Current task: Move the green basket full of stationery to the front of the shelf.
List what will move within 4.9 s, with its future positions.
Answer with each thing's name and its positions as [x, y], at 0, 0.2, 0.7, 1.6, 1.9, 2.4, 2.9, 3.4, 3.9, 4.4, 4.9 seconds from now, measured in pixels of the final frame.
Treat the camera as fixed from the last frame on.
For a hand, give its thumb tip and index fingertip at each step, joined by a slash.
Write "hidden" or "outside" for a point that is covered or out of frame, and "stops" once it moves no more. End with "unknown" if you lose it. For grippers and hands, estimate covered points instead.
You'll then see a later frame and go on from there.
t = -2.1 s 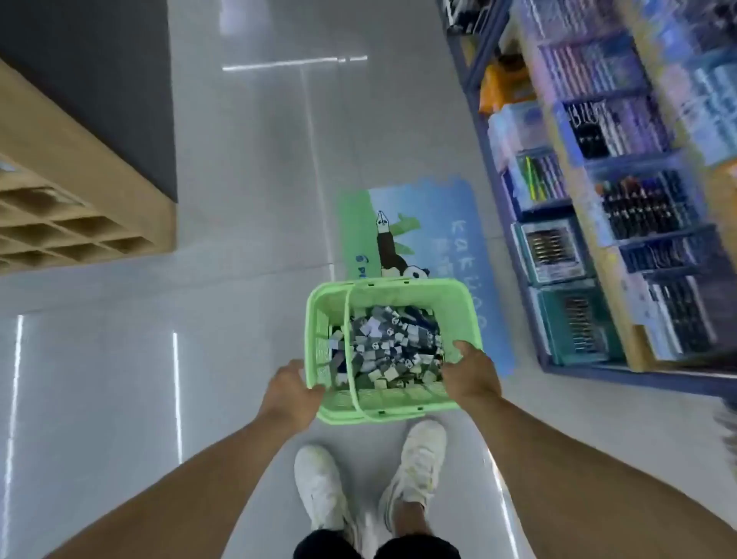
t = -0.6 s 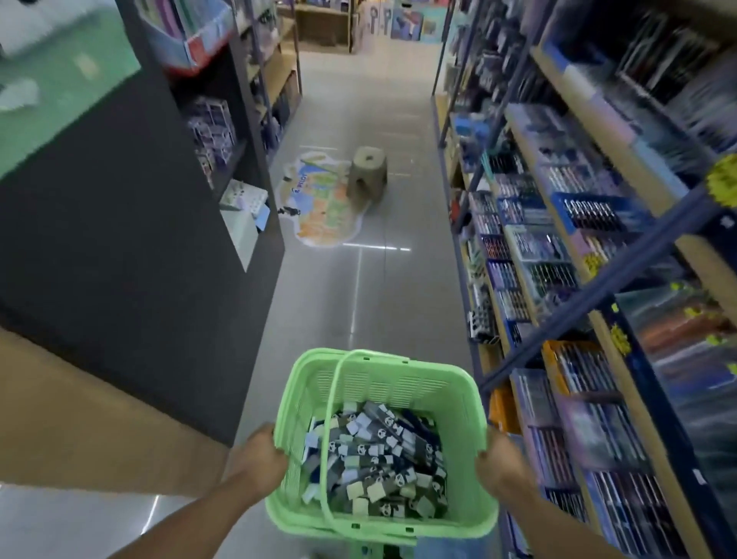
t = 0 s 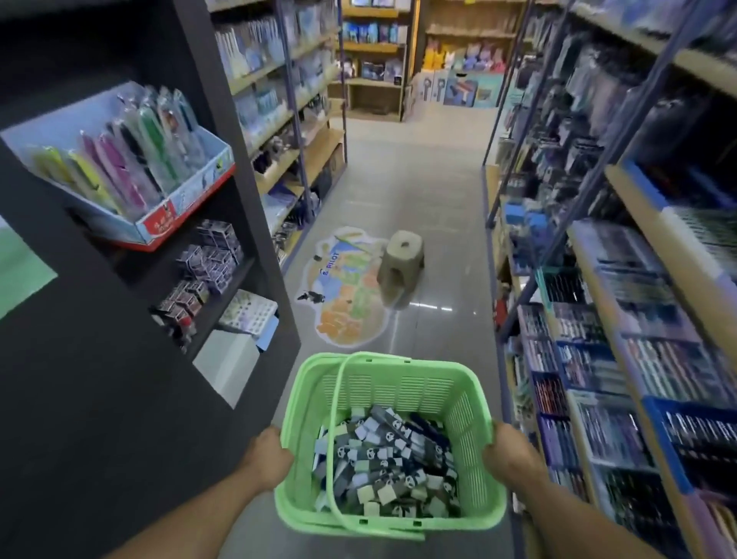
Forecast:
green plastic basket: [390, 446] [398, 350] [391, 221] [360, 166] [343, 160] [329, 154] [319, 157] [315, 178] [316, 223] [316, 231] [315, 230]
left hand: [280, 452]/[286, 450] [311, 363]/[318, 362] [336, 229]/[340, 227] [331, 186]/[331, 188] [317, 184]/[316, 190] [307, 180]/[306, 181] [304, 182]/[302, 186] [309, 198]/[306, 204] [306, 248]/[306, 257] [311, 251]/[311, 256] [307, 234]/[306, 245]
right hand: [498, 452]/[483, 444] [481, 351]/[471, 345] [444, 226]/[438, 226] [387, 153]/[384, 155] [367, 145]/[362, 147] [350, 139]/[346, 142] [335, 141]/[330, 145] [326, 165]/[322, 166] [324, 209]/[321, 207] [326, 217]/[325, 217] [318, 216]/[316, 217]

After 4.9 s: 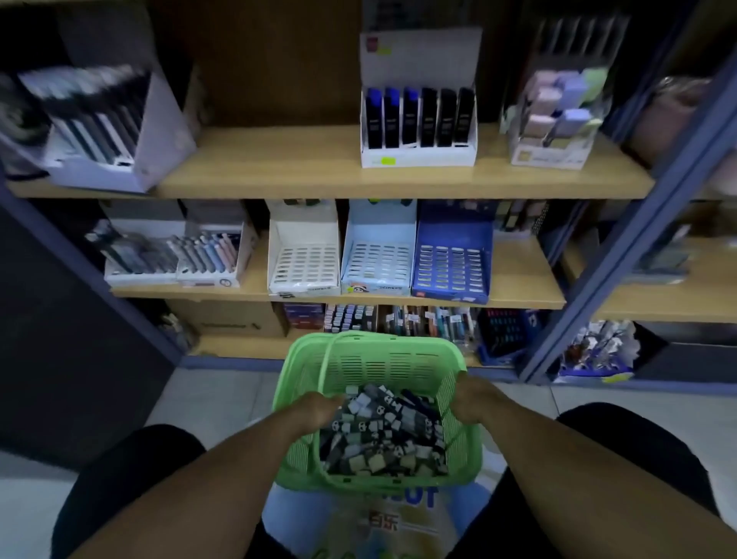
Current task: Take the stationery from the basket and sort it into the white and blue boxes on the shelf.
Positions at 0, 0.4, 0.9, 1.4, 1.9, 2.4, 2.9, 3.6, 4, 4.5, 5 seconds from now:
bunch of panda pencil lead cases: hidden hidden hidden hidden hidden hidden hidden [376, 416] [367, 409] [372, 404] [368, 394]
left hand: [334, 394]/[314, 404] [420, 399]/[434, 398] [344, 446]/[348, 442] [361, 464]/[366, 426] [359, 448]/[362, 415] [349, 468]/[349, 435] [342, 470]/[347, 455] [342, 441]/[344, 446] [358, 413]/[363, 413] [366, 428]/[366, 418] [365, 398]/[364, 396]
right hand: [462, 403]/[468, 397] [429, 358]/[434, 368] [464, 378]/[478, 368] [393, 447]/[376, 419] [379, 466]/[373, 431] [371, 473]/[371, 450] [379, 469]/[375, 446] [376, 431]/[379, 423] [369, 445]/[372, 439] [375, 413]/[381, 405] [364, 419]/[365, 410]

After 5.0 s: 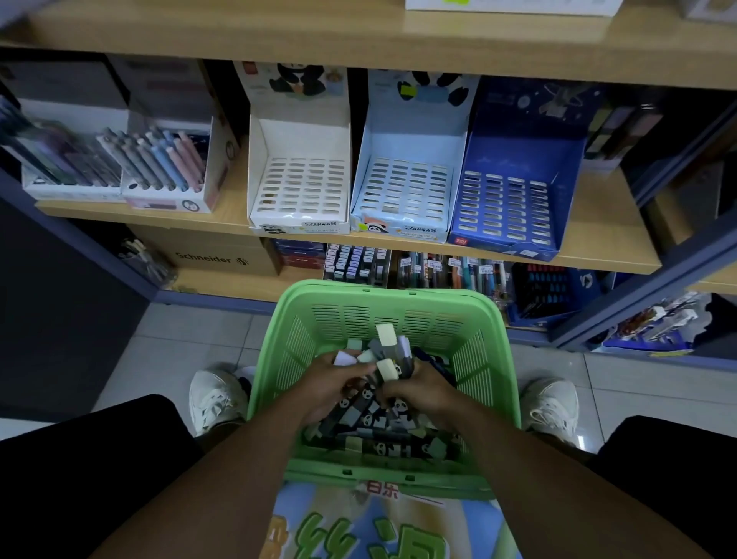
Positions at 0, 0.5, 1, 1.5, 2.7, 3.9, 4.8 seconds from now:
bunch of panda pencil lead cases: [378, 363] [366, 348] [351, 346] [345, 310] [362, 250] [328, 248] [331, 259]
green-capped panda lead case: hidden hidden [384, 336] [412, 292] [423, 174] [368, 152] [377, 161]
left hand: [373, 368]/[371, 363] [392, 345]/[395, 346] [374, 331]/[371, 337] [396, 303]/[368, 307] [388, 263]/[382, 234] [356, 250]/[350, 219] [360, 266]/[356, 229]
right hand: [372, 395]/[372, 382] [362, 369]/[355, 356] [384, 339]/[370, 352] [399, 297]/[398, 302] [414, 174]/[424, 188] [365, 155]/[386, 156] [385, 195]/[388, 174]

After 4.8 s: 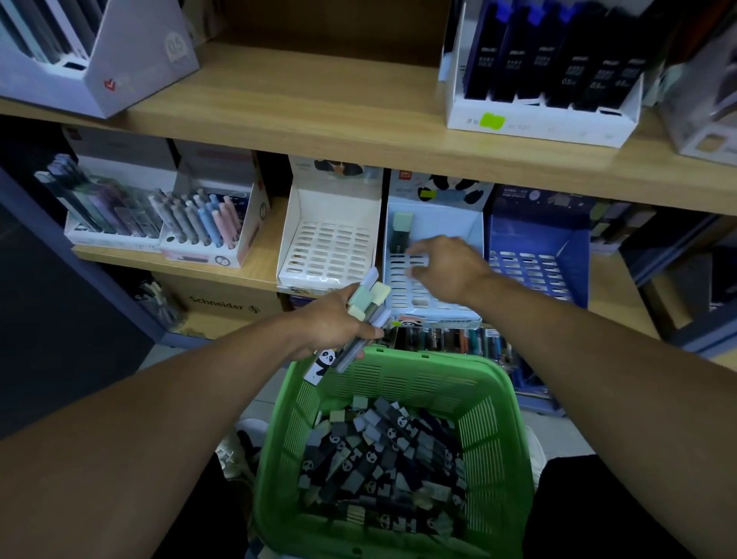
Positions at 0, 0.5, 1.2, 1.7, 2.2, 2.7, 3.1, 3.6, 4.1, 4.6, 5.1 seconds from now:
bunch of panda pencil lead cases: [356, 323] [368, 322] [370, 323] [368, 317] [356, 327] [365, 331] [367, 333] [368, 333] [375, 331] [368, 318] [356, 306]
green-capped panda lead case: [400, 232] [400, 232] [403, 229] [421, 229] [414, 230] [409, 225] [407, 228] [410, 230] [407, 226] [409, 229] [411, 232]
left hand: [384, 333]/[380, 295] [397, 333]/[393, 298] [404, 327]/[398, 314] [402, 318]/[394, 311] [387, 333]/[378, 309] [397, 340]/[393, 320] [399, 342]/[394, 319] [398, 344]/[393, 321] [406, 342]/[401, 321] [401, 320]/[397, 308] [391, 301]/[385, 302]
right hand: [409, 265]/[411, 245] [415, 255]/[426, 240] [411, 239]/[419, 229] [408, 240]/[433, 245] [406, 235]/[415, 231] [409, 230]/[417, 213] [412, 232]/[415, 230] [412, 233]/[412, 225] [405, 230]/[415, 238] [408, 236]/[422, 245] [422, 248]/[424, 238]

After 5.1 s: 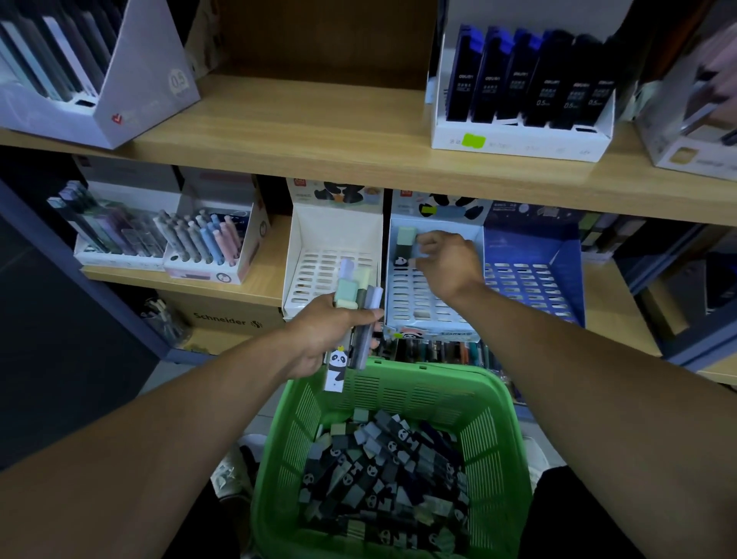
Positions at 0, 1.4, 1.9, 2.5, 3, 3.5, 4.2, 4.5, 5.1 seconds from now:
bunch of panda pencil lead cases: [351, 319] [361, 322] [367, 326] [379, 323] [378, 327] [359, 320] [344, 313] [304, 304] [298, 320]
lavender-capped panda lead case: [367, 326] [426, 259] [425, 244] [424, 244] [422, 250] [424, 244] stops
gray-capped panda lead case: hidden hidden hidden hidden hidden hidden [371, 317] [372, 274] [314, 239]
left hand: [384, 314]/[379, 314] [394, 330]/[380, 317] [395, 339]/[385, 318] [407, 333]/[395, 313] [407, 339]/[396, 313] [396, 320]/[387, 326] [380, 295]/[378, 311] [328, 286]/[326, 295] [324, 321]/[315, 319]
right hand: [416, 261]/[418, 251] [422, 255]/[436, 246] [425, 249]/[429, 239] [425, 244]/[428, 254] [427, 257]/[425, 255] [413, 265]/[422, 266] [367, 321]/[365, 308] [372, 273]/[374, 268] [320, 242]/[319, 241]

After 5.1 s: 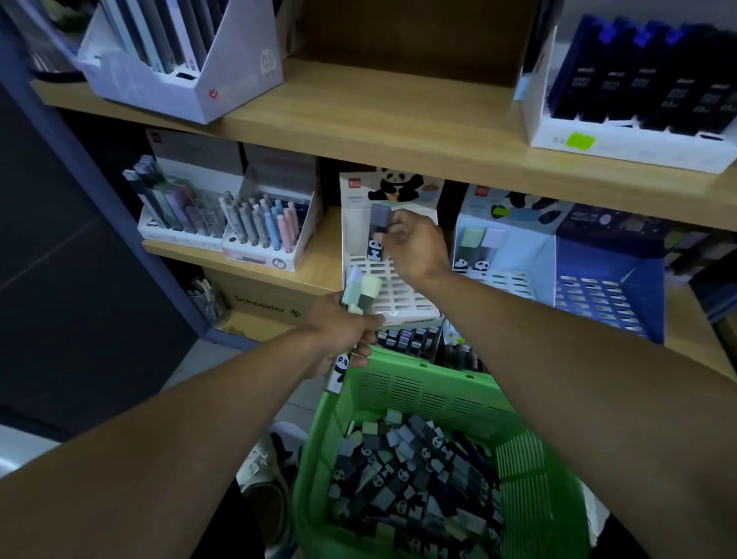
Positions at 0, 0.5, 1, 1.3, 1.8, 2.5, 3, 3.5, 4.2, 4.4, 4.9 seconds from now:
bunch of panda pencil lead cases: [355, 313] [337, 300] [337, 301] [331, 294] [384, 308] [433, 333] [424, 312] [388, 281] [372, 288] [362, 280] [356, 277]
gray-capped panda lead case: [378, 233] [364, 233] [361, 231] [360, 234] [372, 233] stops
olive-capped panda lead case: hidden hidden hidden hidden hidden hidden [401, 347] [411, 328] [404, 246] [392, 236] [389, 238]
left hand: [382, 318]/[372, 315] [361, 302]/[353, 299] [362, 300]/[351, 298] [356, 294]/[347, 290] [414, 315]/[403, 315] [464, 354]/[451, 345] [462, 314]/[451, 323] [419, 257]/[421, 285] [387, 307]/[380, 297] [378, 302]/[371, 291] [371, 296]/[360, 288]
right hand: [381, 237]/[384, 235] [369, 238]/[363, 227] [364, 236]/[366, 238] [363, 241]/[373, 243] [446, 303]/[441, 273] [476, 342]/[490, 311] [468, 320]/[484, 290] [391, 335]/[437, 335] [399, 255]/[412, 268] [399, 246]/[402, 254] [397, 250]/[400, 250]

